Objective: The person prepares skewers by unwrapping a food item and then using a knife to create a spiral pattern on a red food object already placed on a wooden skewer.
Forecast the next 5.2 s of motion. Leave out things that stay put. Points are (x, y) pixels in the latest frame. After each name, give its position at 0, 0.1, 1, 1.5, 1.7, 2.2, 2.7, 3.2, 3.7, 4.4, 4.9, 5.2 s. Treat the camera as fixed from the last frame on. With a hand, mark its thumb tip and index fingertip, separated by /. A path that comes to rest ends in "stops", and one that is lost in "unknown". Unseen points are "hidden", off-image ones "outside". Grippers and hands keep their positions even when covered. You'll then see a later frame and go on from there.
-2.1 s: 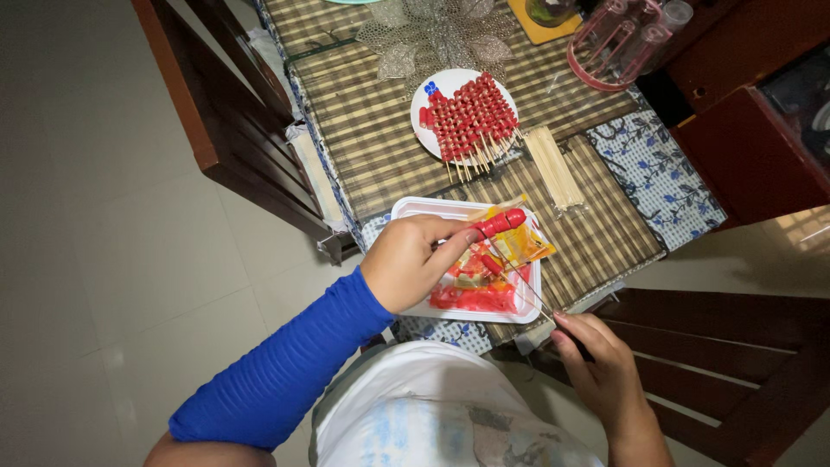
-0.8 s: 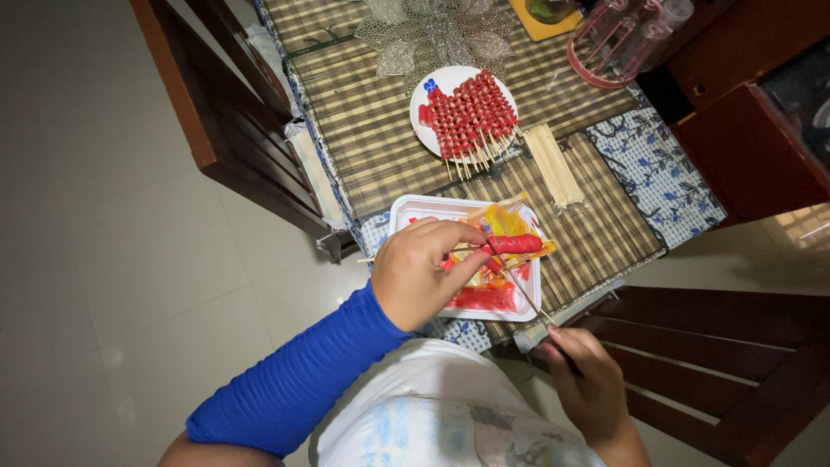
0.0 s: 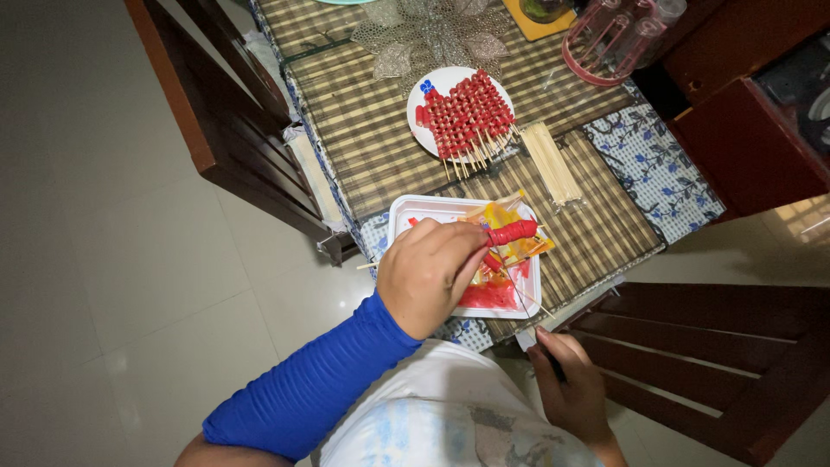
red hot dog on a wooden skewer: (507, 233) (508, 234) (509, 231) (512, 237) (513, 240) (511, 238) (514, 241) (513, 238) (521, 254) (468, 210) (455, 214) (459, 219)
kitchen knife with black handle: (524, 309) (524, 309) (527, 308) (528, 308) (527, 310) (523, 311) (524, 314) (523, 315) (615, 201) (518, 233) (499, 278) (500, 279)
left hand: (483, 254)/(481, 240) (480, 261)/(484, 243) (469, 259)/(482, 236) (464, 269)/(488, 242) (487, 259)/(484, 244) (486, 256)/(475, 251) (490, 261)/(481, 252) (489, 256)/(483, 238) (498, 271)/(495, 255) (437, 232)/(445, 222) (428, 230)/(437, 223) (430, 234)/(438, 229)
right hand: (532, 354)/(540, 331) (533, 355)/(540, 332) (535, 355)/(542, 329) (537, 360)/(544, 332) (539, 361)/(545, 335) (534, 364)/(542, 338) (531, 362)/(539, 336) (533, 367)/(541, 341) (565, 243)/(560, 253) (539, 281)/(540, 257) (517, 315)/(515, 292) (517, 314)/(516, 292)

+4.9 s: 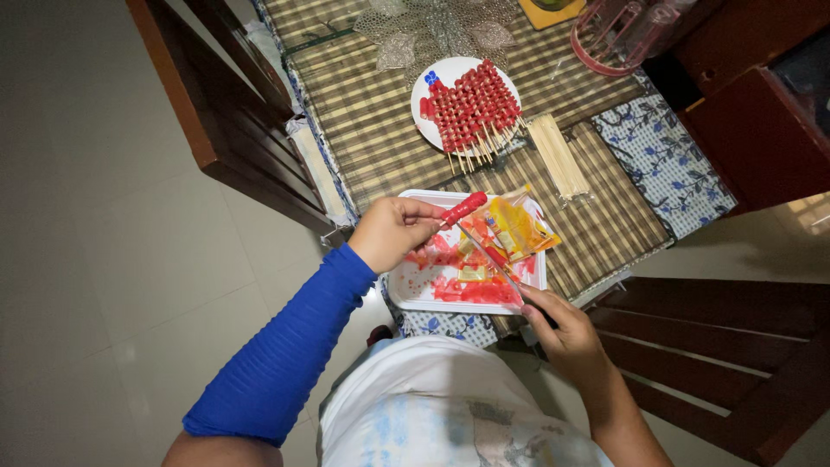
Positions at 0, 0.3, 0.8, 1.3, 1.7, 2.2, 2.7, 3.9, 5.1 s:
red hot dog on a wooden skewer: (463, 210) (467, 215) (483, 217) (493, 218) (498, 219) (483, 215) (482, 218) (491, 230) (464, 202)
kitchen knife with black handle: (507, 275) (508, 276) (516, 282) (521, 291) (522, 299) (508, 291) (508, 290) (516, 302) (473, 272)
left hand: (436, 226)/(444, 219) (438, 230)/(446, 225) (448, 235)/(456, 226) (460, 237)/(464, 211) (463, 251)/(472, 231) (459, 232)/(464, 223) (457, 238)/(461, 227) (450, 263)/(461, 246) (448, 229)/(454, 216)
right hand: (526, 313)/(524, 290) (526, 311)/(524, 289) (534, 321)/(532, 297) (537, 332)/(534, 307) (537, 346)/(535, 319) (520, 331)/(520, 305) (521, 327)/(519, 303) (533, 347)/(530, 317) (484, 299)/(481, 275)

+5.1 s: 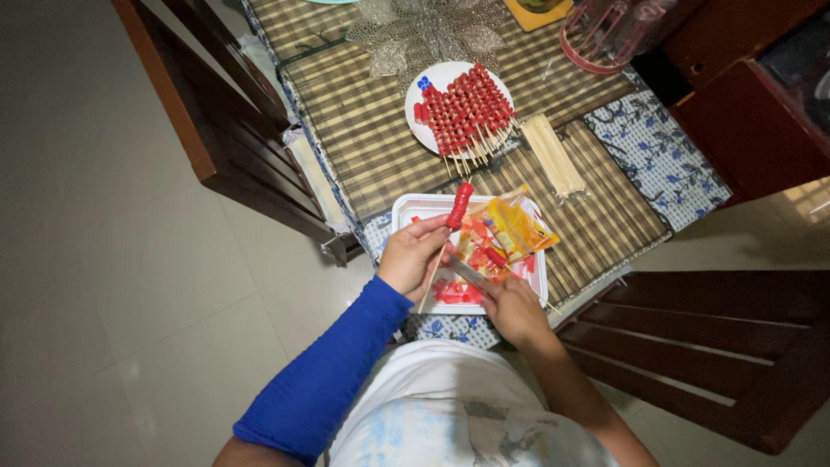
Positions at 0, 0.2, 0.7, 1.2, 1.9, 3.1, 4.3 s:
left hand: (444, 234)/(450, 221) (452, 230)/(458, 208) (450, 207)/(461, 189) (452, 213)/(457, 200) (450, 215)/(451, 198) (459, 222)/(467, 218) (475, 257)/(477, 241)
right hand: (485, 302)/(480, 279) (475, 278)/(461, 271) (465, 296)/(459, 292) (464, 297)/(458, 291) (469, 296)/(462, 289) (469, 298)/(461, 290) (476, 289)/(471, 281)

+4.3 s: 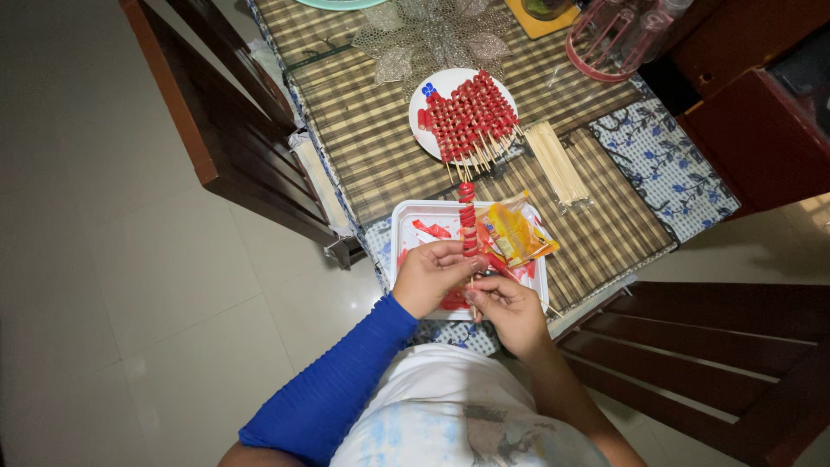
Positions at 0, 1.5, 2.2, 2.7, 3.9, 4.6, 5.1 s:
left hand: (473, 265)/(477, 249) (466, 249)/(476, 242) (460, 244)/(472, 237) (471, 263)/(479, 250) (457, 237)/(472, 230) (459, 250)/(471, 240) (456, 248)/(467, 241)
right hand: (475, 296)/(470, 288) (476, 304)/(468, 297) (476, 304)/(468, 297) (480, 301)/(474, 292) (475, 305)/(470, 298) (479, 307)/(472, 301) (474, 318)/(463, 313)

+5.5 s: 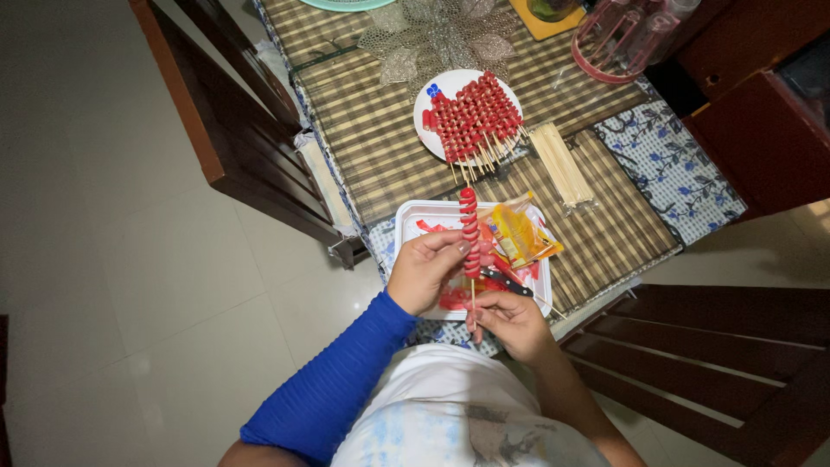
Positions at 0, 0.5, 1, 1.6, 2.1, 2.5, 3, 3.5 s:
red hot dog on a wooden skewer: (471, 233) (477, 233) (479, 229) (482, 227) (477, 226) (473, 235) (485, 248) (492, 257)
left hand: (460, 249)/(473, 239) (466, 254)/(479, 247) (475, 266)/(485, 250) (480, 280)/(482, 255) (481, 280)/(483, 255) (464, 242)/(469, 220) (483, 244)/(495, 233) (490, 244)/(502, 235)
right hand: (480, 314)/(470, 308) (480, 313)/(470, 307) (485, 309)/(477, 301) (487, 304)/(480, 299) (488, 304)/(482, 296) (489, 311)/(478, 304) (503, 319)/(491, 313) (512, 326)/(503, 322)

